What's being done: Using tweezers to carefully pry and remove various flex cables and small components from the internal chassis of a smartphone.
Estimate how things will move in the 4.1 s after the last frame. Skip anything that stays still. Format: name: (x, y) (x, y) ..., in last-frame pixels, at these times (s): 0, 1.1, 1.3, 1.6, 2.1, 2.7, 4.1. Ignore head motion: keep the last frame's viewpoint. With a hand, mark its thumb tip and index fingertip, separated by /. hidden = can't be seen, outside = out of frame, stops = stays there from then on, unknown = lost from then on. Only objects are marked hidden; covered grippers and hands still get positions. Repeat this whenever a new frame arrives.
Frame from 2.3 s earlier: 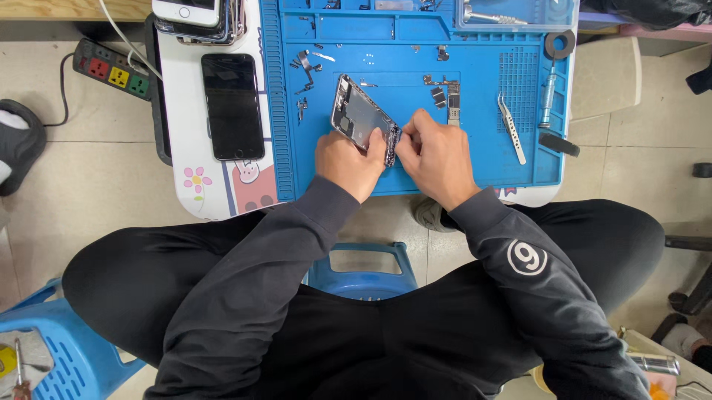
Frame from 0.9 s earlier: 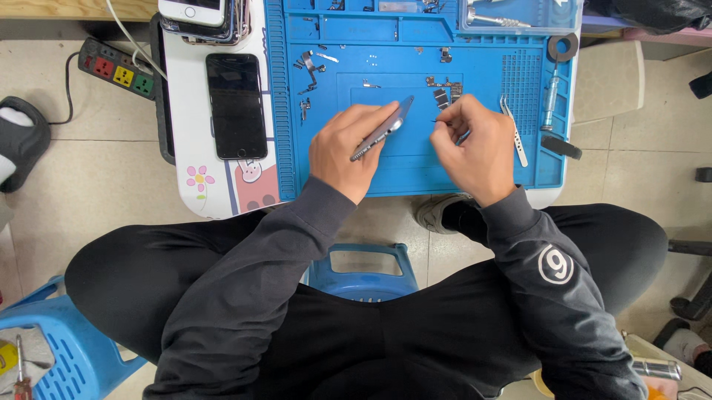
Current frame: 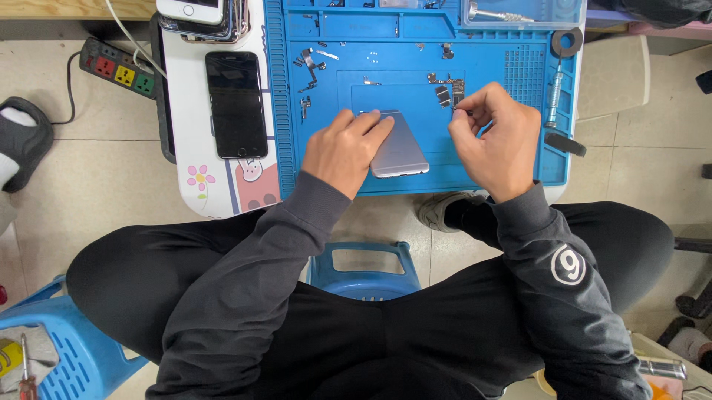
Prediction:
silver smartphone chassis: (393, 144) (369, 149) (364, 148) (359, 142) (353, 133) stops
tiny dark phone component: (454, 109) (431, 117) (416, 130) (398, 138) stops
left hand: (377, 136)/(390, 123) (388, 157)/(395, 188) (383, 154)/(391, 187) (379, 154)/(388, 178) (368, 146)/(368, 155) stops
right hand: (466, 112)/(462, 109) (442, 118)/(440, 120) (428, 132)/(424, 134) (410, 139)/(406, 138) (406, 137)/(403, 138) (407, 138)/(401, 139) (406, 140)/(402, 143)

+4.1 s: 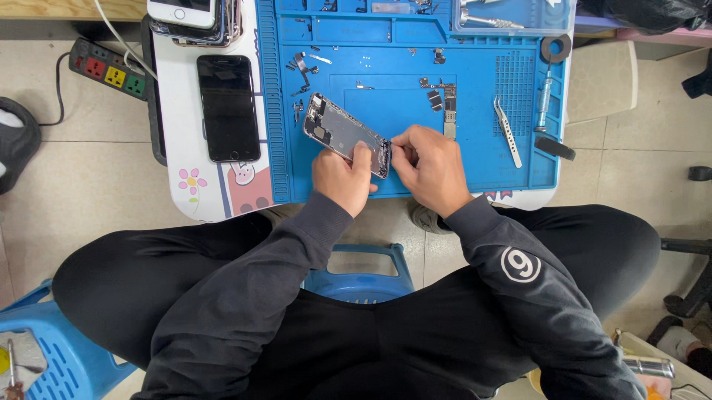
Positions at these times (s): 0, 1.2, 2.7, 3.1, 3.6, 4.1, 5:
silver smartphone chassis: (347, 136) (346, 133) (348, 133) (349, 133) (312, 96) (322, 98) (326, 100)
tiny dark phone component: (390, 141) (389, 139) (388, 139) (396, 138) (406, 136) (416, 135) (399, 137)
left hand: (359, 150)/(365, 159) (360, 148)/(366, 162) (361, 148)/(363, 156) (363, 147)/(369, 165) (332, 106)/(318, 93) (341, 111)/(321, 98) (345, 115)/(334, 103)
right hand: (400, 145)/(395, 148) (398, 145)/(394, 149) (396, 142)/(394, 147) (404, 138)/(399, 139) (409, 143)/(405, 143) (426, 139)/(421, 140) (408, 141)/(403, 140)

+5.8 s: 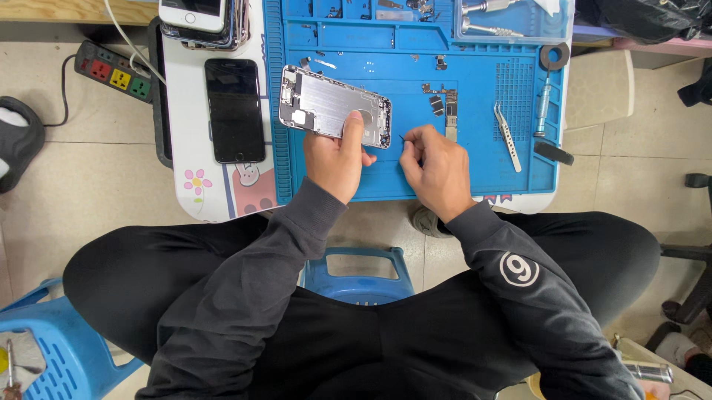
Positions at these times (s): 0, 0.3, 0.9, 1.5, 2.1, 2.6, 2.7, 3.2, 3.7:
silver smartphone chassis: (335, 107) (336, 106) (337, 107) (352, 116) (365, 140) stops
left hand: (352, 121)/(351, 117) (353, 122)/(354, 119) (355, 124)/(357, 121) (366, 132)/(364, 139) (380, 151)/(373, 147) stops
right hand: (413, 144)/(409, 143) (413, 144)/(408, 143) (410, 146)/(406, 147) (422, 138)/(418, 139) (403, 147)/(401, 149) (398, 148)/(399, 153) stops

